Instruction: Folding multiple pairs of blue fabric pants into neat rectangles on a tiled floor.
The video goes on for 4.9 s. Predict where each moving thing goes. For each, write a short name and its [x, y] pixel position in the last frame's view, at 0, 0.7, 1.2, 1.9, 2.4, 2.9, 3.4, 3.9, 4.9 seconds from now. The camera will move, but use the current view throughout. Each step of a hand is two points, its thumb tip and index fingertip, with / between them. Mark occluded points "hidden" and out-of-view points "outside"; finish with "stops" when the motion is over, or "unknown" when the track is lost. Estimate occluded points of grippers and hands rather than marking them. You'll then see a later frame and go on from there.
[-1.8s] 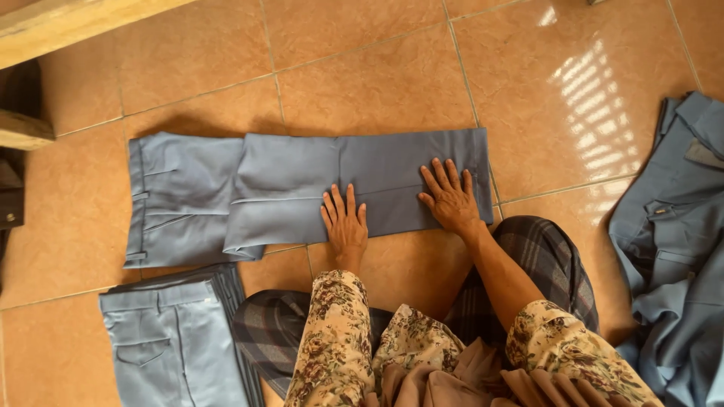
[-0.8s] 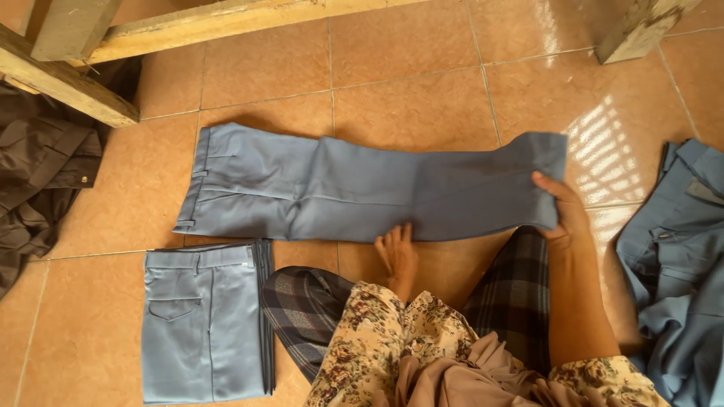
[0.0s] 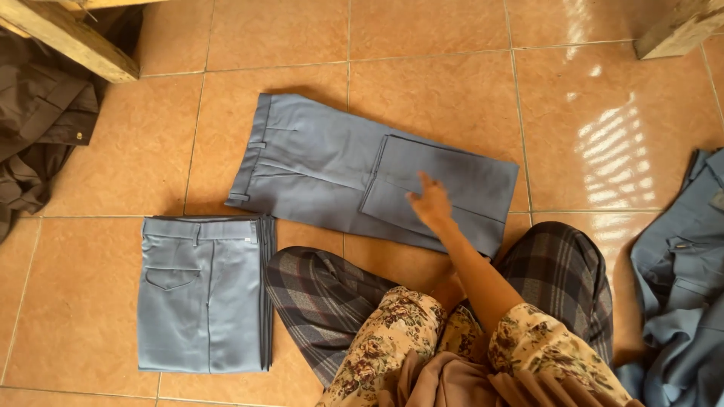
blue pants: [373, 175] [375, 171] [382, 175] [379, 175] [374, 179] [399, 183] [417, 186] [416, 197] [409, 204]
left hand: [469, 252]/[465, 251] [402, 203]/[386, 180] [410, 202]/[390, 183] [406, 202]/[388, 182] [404, 203]/[386, 185] [412, 205]/[401, 191] [437, 245]/[450, 243] [439, 258]/[445, 260] [345, 236]/[338, 231]
right hand: [409, 195]/[422, 175] [463, 187]/[476, 169] [417, 182]/[427, 158] [444, 176]/[461, 156] [490, 189]/[510, 169] [525, 187]/[531, 170] [426, 162]/[447, 126] [426, 222]/[438, 198] [429, 231]/[434, 209]

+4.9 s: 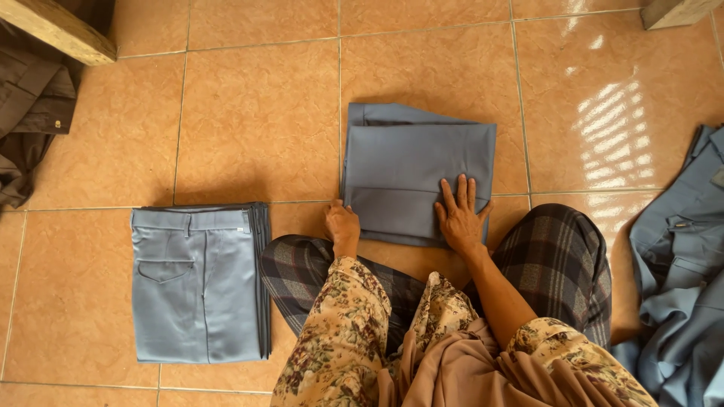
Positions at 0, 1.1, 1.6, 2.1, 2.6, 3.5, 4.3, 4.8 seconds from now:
blue pants: [419, 175] [436, 179] [433, 183] [431, 183] [436, 186] [427, 184] [424, 186] [393, 180]
left hand: [350, 208]/[343, 203] [403, 203]/[398, 181] [401, 201]/[398, 178] [400, 202]/[396, 179] [398, 202]/[396, 179] [395, 205]/[392, 184] [391, 215]/[369, 216] [425, 170]/[411, 160]
right hand: [439, 203]/[445, 180] [448, 171]/[463, 149] [454, 140]/[465, 116] [438, 136]/[436, 126] [471, 106]/[500, 126] [465, 191]/[485, 173] [447, 265]/[451, 212] [428, 231]/[428, 222]

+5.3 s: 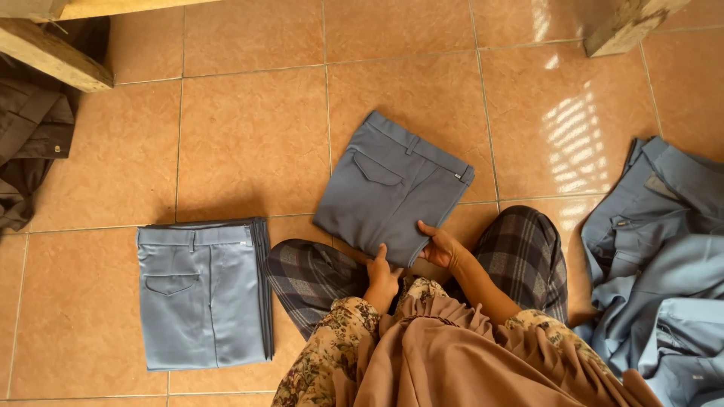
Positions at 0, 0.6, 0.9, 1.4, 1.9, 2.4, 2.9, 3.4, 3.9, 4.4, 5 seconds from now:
blue pants: [393, 190] [406, 200] [316, 197] [199, 279] [189, 283] [184, 280] stops
blue pants: hidden hidden hidden hidden hidden hidden hidden hidden [665, 396] [665, 396] [669, 370]
left hand: [383, 242]/[367, 252] [385, 231]/[362, 215] [267, 244]/[252, 228] [210, 352]/[189, 356] [180, 358]/[150, 370] [204, 278]/[169, 278] [268, 211]/[237, 198] [365, 180]/[348, 156] [462, 185]/[457, 161] [588, 262]/[614, 240] [585, 336]/[597, 337]
right hand: [420, 222]/[414, 227] [466, 172]/[466, 178] [368, 142]/[368, 135] [226, 236]/[237, 213] [228, 233]/[220, 210] [227, 247]/[212, 227] [291, 193]/[285, 168] [389, 170]/[396, 145] [482, 183]/[503, 164] [624, 263]/[656, 253] outside

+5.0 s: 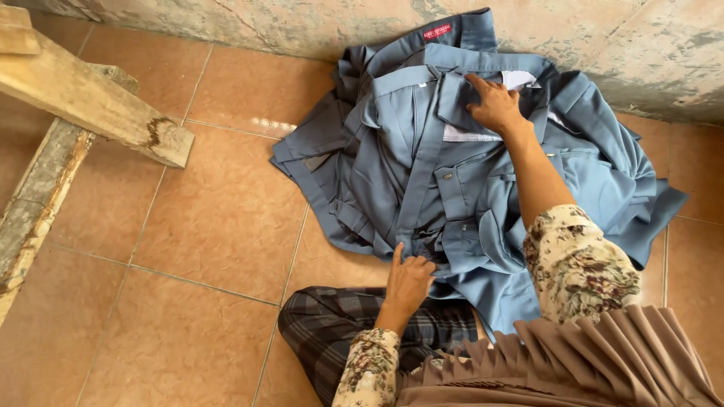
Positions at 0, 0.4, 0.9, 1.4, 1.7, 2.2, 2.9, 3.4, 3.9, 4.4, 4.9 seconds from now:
blue pants: [481, 187] [440, 200] [440, 216] [432, 220] [418, 228] [382, 238] [319, 226] [224, 248] [229, 349] [228, 399] outside
left hand: [428, 276]/[430, 267] [323, 273]/[325, 252] [397, 257]/[388, 224] [314, 232]/[303, 225] [287, 237]/[274, 228] [196, 267]/[179, 263] [96, 338]/[65, 327] outside outside outside outside
right hand: [472, 108]/[470, 77] [438, 107]/[438, 96] [378, 137]/[377, 130] [328, 211]/[323, 207] [336, 243]/[334, 216] [394, 215]/[402, 205] [306, 177]/[330, 165] [222, 265]/[224, 267] [249, 391]/[252, 391] outside [266, 316]/[269, 318]

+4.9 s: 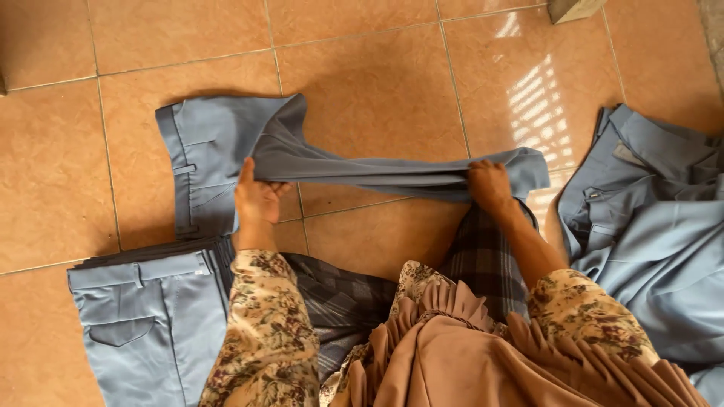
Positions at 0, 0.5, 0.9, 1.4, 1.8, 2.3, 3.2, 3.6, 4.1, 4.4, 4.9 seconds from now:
blue pants: [317, 164] [299, 137] [298, 179] [297, 175] [296, 175] [302, 175] [310, 176] [370, 162] [332, 159] [314, 160] [317, 160]
left hand: [244, 155]/[259, 158] [112, 191]/[126, 178] [209, 227]/[199, 243] [305, 231]/[306, 223] [298, 224]/[299, 222] [306, 231]/[307, 227] [327, 215]/[317, 195] [417, 199]/[411, 176] [396, 166]/[400, 167] [309, 170]/[315, 172] [369, 175]/[362, 152]
right hand: [471, 174]/[468, 177] [478, 145]/[460, 139] [446, 213]/[430, 201] [436, 184]/[450, 166] [436, 177]/[441, 171] [446, 173]/[453, 175] [438, 171]/[448, 166] [546, 149]/[540, 137] [444, 141]/[445, 119] [369, 180]/[371, 159] [393, 165]/[398, 145]

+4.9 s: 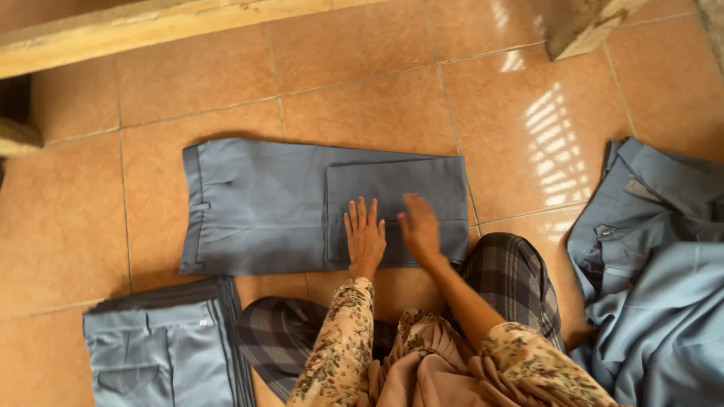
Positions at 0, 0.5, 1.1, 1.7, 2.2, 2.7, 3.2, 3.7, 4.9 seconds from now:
blue pants: [326, 209] [333, 205] [334, 207] [331, 209] [329, 210] [327, 213] [383, 232] [359, 233] [373, 226]
left hand: [377, 223]/[370, 201] [380, 223]/[373, 201] [381, 225]/[375, 202] [379, 226]/[372, 203] [377, 226]/[370, 203] [366, 235]/[355, 214] [405, 267]/[400, 250] [429, 303]/[424, 293] [330, 273]/[305, 250]
right hand: [401, 215]/[405, 195] [430, 192]/[446, 172] [427, 175]/[427, 154] [460, 187]/[461, 177] [446, 184]/[454, 166] [452, 233]/[468, 217] [505, 229]/[499, 217] [341, 253]/[347, 218] [399, 262]/[401, 236]

